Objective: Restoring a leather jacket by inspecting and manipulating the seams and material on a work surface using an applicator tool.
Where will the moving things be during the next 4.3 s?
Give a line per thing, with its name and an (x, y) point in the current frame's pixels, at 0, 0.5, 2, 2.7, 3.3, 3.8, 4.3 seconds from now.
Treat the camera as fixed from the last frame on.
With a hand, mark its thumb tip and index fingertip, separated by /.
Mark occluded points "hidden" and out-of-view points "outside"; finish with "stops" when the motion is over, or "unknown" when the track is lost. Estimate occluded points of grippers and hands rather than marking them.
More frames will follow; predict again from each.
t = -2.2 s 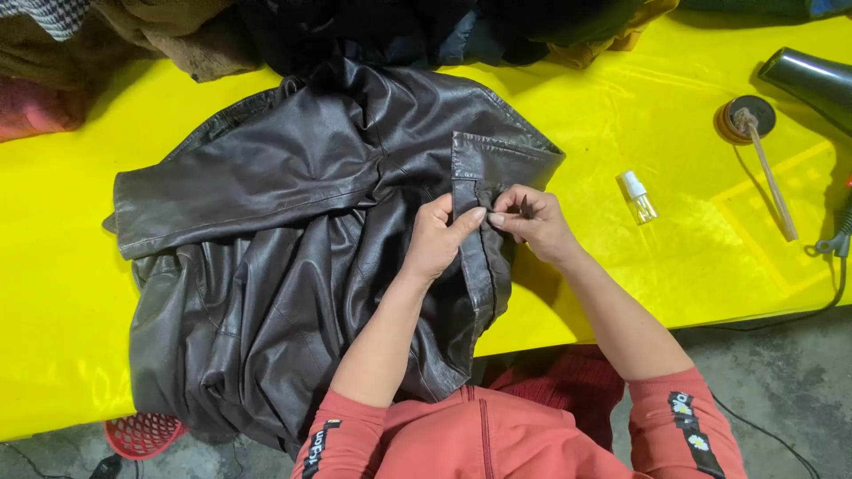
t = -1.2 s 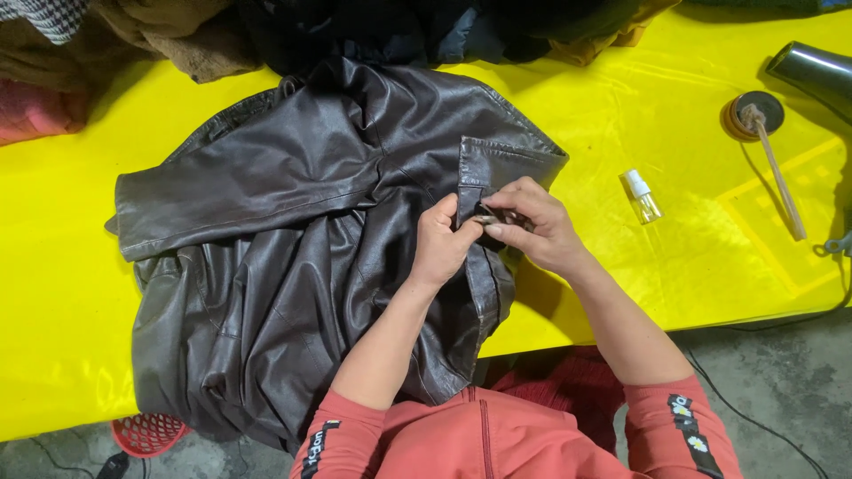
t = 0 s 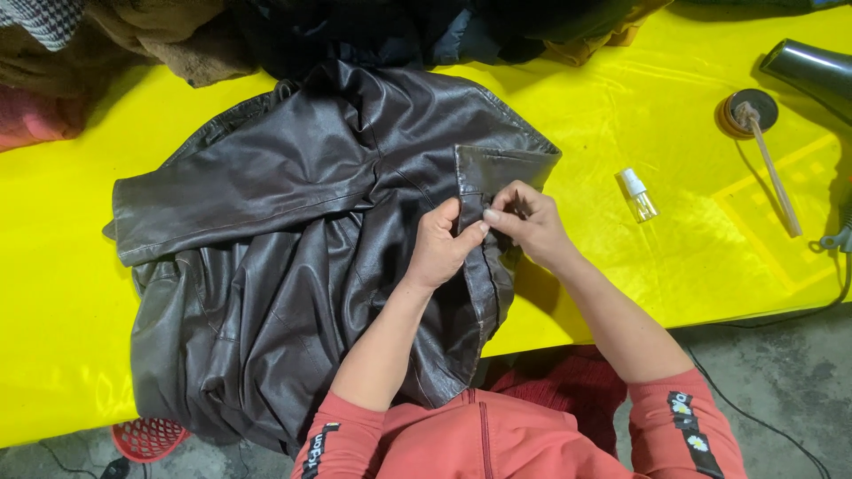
small thread snips: (519, 209) (527, 203) (512, 230) (495, 237) (494, 233) (509, 222) (496, 237)
left hand: (485, 225)/(486, 214) (476, 226)/(478, 230) (480, 252)/(484, 230) (470, 250)/(474, 233) (472, 250)/(472, 237) (477, 250)/(476, 234) (462, 248)/(466, 241)
right hand: (483, 214)/(492, 208) (494, 204)/(500, 202) (483, 248)/(497, 247) (489, 248)/(479, 227) (480, 239)/(475, 225) (475, 231)/(486, 229) (460, 259)/(478, 238)

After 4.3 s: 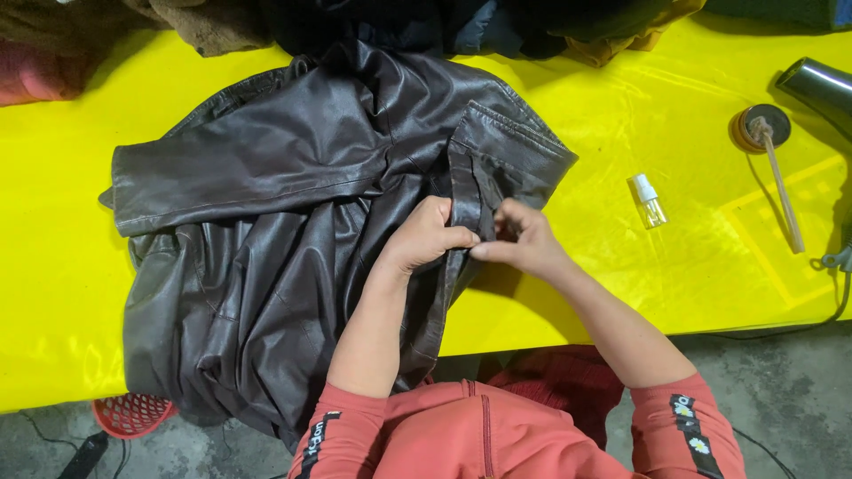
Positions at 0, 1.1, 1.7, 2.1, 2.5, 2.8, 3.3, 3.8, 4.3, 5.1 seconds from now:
small thread snips: (510, 232) (523, 218) (513, 202) (509, 223) (513, 224) (514, 221) (523, 222) stops
left hand: (475, 240)/(479, 233) (482, 232)/(488, 216) (487, 218)/(487, 210) (486, 224)/(488, 214) (491, 242)/(498, 216) (494, 240)/(498, 215) (495, 241)/(493, 210) (494, 241)/(494, 212) (490, 219)/(490, 199) (498, 222)/(494, 201)
right hand: (471, 251)/(491, 231) (495, 225)/(500, 224) (512, 215)/(505, 192) (493, 236)/(490, 214) (498, 233)/(496, 211) (498, 230)/(502, 200) (504, 222)/(507, 206) (496, 220)/(502, 219) stops

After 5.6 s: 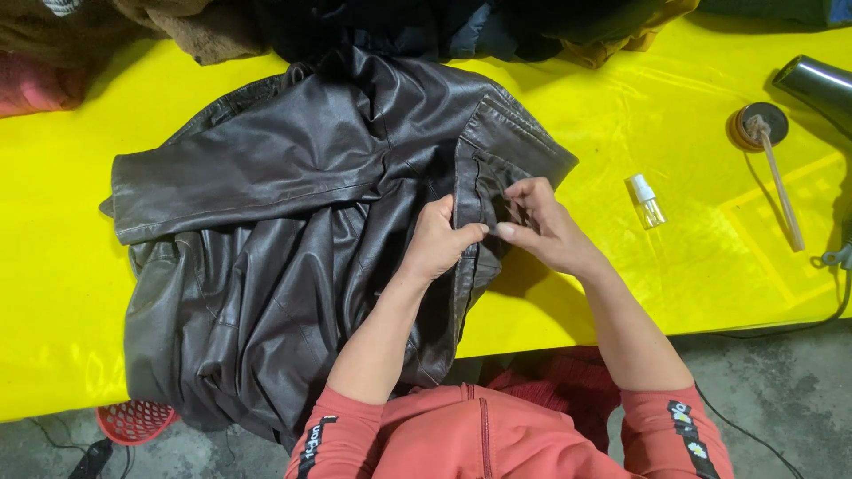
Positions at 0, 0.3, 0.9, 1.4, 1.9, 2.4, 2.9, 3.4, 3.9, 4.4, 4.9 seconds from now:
small thread snips: (515, 213) (516, 221) (506, 232) (509, 232) (515, 227) (530, 222) (526, 220) stops
left hand: (487, 230)/(487, 215) (487, 230)/(485, 218) (490, 236)/(490, 224) (494, 239)/(492, 227) (501, 238)/(500, 225) (499, 244)/(495, 225) (482, 208)/(485, 221) (489, 219)/(489, 210) stops
right hand: (503, 229)/(510, 194) (505, 229)/(500, 206) (494, 248)/(490, 221) (496, 240)/(492, 221) (500, 234)/(498, 221) (494, 220)/(500, 208) (494, 223)/(502, 209) (487, 235)/(496, 208) (501, 216)/(508, 198) (502, 220)/(510, 196) (496, 225)/(499, 198)

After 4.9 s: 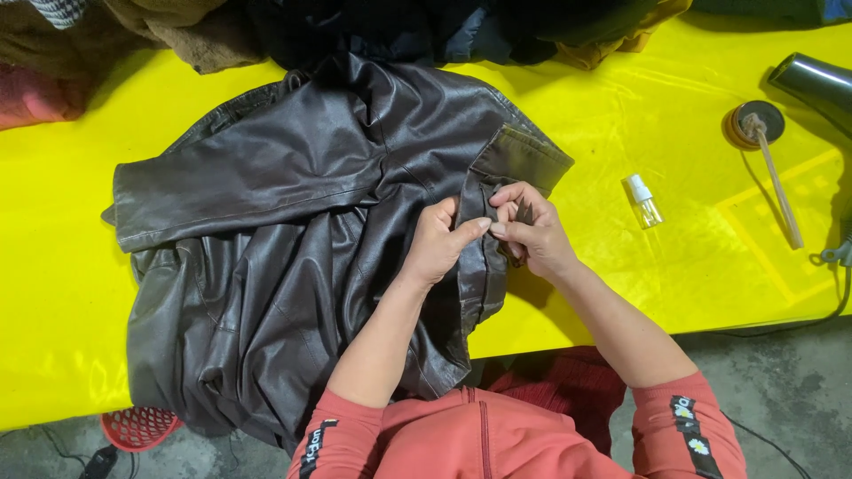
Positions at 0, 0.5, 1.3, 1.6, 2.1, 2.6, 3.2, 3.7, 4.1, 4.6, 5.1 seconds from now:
small thread snips: (520, 224) (524, 219) (520, 215) (517, 212) (503, 231) (503, 227) (506, 225) (522, 230) (530, 215) (546, 204) (527, 208)
left hand: (492, 222)/(487, 211) (487, 225)/(486, 221) (492, 233)/(489, 219) (489, 225)/(485, 214) (492, 228)/(488, 215) (489, 234)/(487, 221) (492, 237)/(491, 222) (492, 241)/(493, 222) (494, 238)/(493, 222) (492, 234)/(491, 216) (477, 207)/(480, 216)
right hand: (493, 227)/(496, 200) (494, 216)/(502, 195) (494, 218)/(505, 196) (510, 215)/(503, 196) (496, 242)/(483, 211) (491, 236)/(483, 211) (496, 237)/(493, 218) (494, 238)/(496, 215) (507, 211)/(507, 211) (515, 200)/(517, 205) (492, 219)/(499, 193)

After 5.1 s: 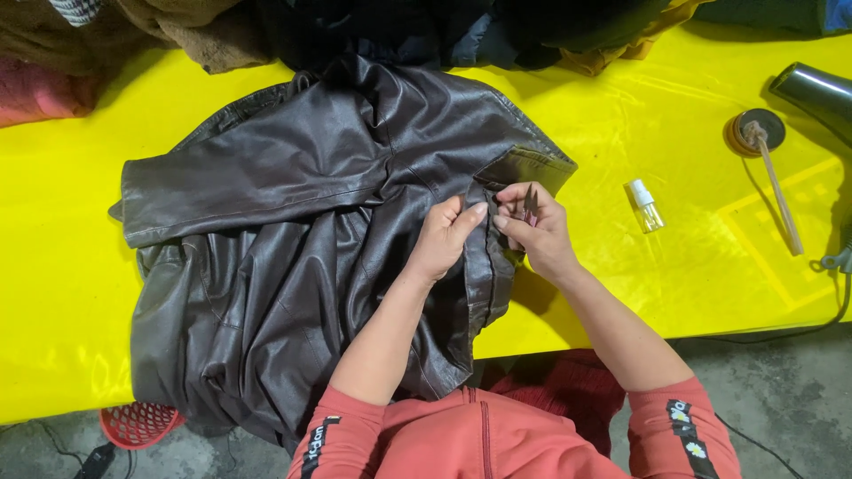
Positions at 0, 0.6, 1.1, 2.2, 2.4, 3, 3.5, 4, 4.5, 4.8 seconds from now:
small thread snips: (530, 210) (531, 211) (503, 225) (510, 223) (511, 222) (527, 217) (534, 214) (526, 209) (523, 221) (528, 217)
left hand: (481, 208)/(484, 217) (495, 220)/(490, 216) (484, 221)/(481, 215) (491, 234)/(491, 220) (495, 233)/(492, 219) (496, 231)/(491, 213) (493, 237)/(492, 216) (503, 239)/(497, 214) (480, 210)/(470, 234) (481, 212)/(468, 237)
right hand: (495, 220)/(502, 195) (498, 224)/(506, 192) (497, 239)/(482, 213) (494, 234)/(495, 216) (496, 232)/(494, 214) (508, 237)/(508, 205) (512, 211)/(513, 212) (503, 204)/(499, 177) (490, 227)/(504, 222) (497, 220)/(506, 224)

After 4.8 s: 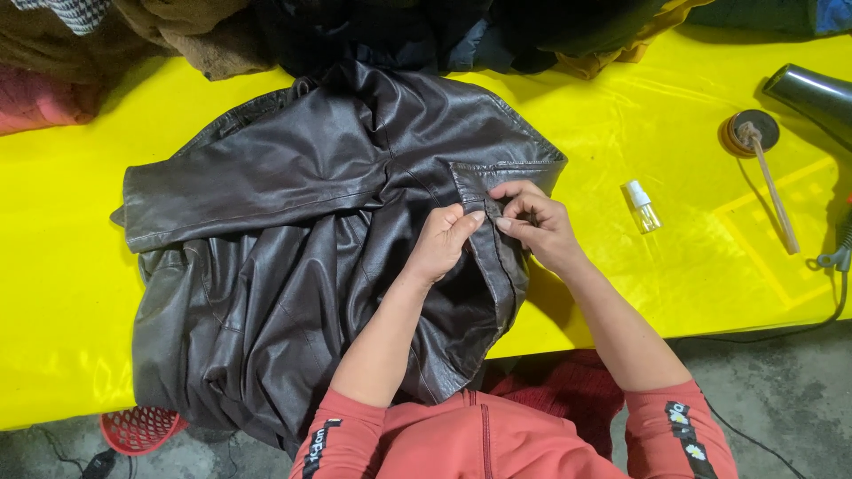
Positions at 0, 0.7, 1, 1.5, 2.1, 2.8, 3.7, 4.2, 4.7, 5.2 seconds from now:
small thread snips: (526, 218) (530, 217) (526, 217) (541, 209) (526, 218) (545, 190) (546, 185) (519, 210) (530, 203) (531, 198)
left hand: (480, 214)/(467, 239) (490, 218)/(498, 215) (485, 223)/(487, 220) (485, 231)/(488, 220) (485, 238)/(488, 227) (458, 223)/(461, 206) (472, 199)/(474, 205) (478, 193)/(471, 205) (493, 202)/(495, 211) (480, 191)/(488, 199)
right hand: (496, 222)/(504, 225) (500, 223)/(507, 226) (494, 227)/(500, 224) (516, 204)/(520, 193) (494, 223)/(494, 218) (521, 183)/(527, 157) (524, 174)/(532, 160) (484, 209)/(502, 180) (492, 200)/(511, 166) (503, 192)/(515, 187)

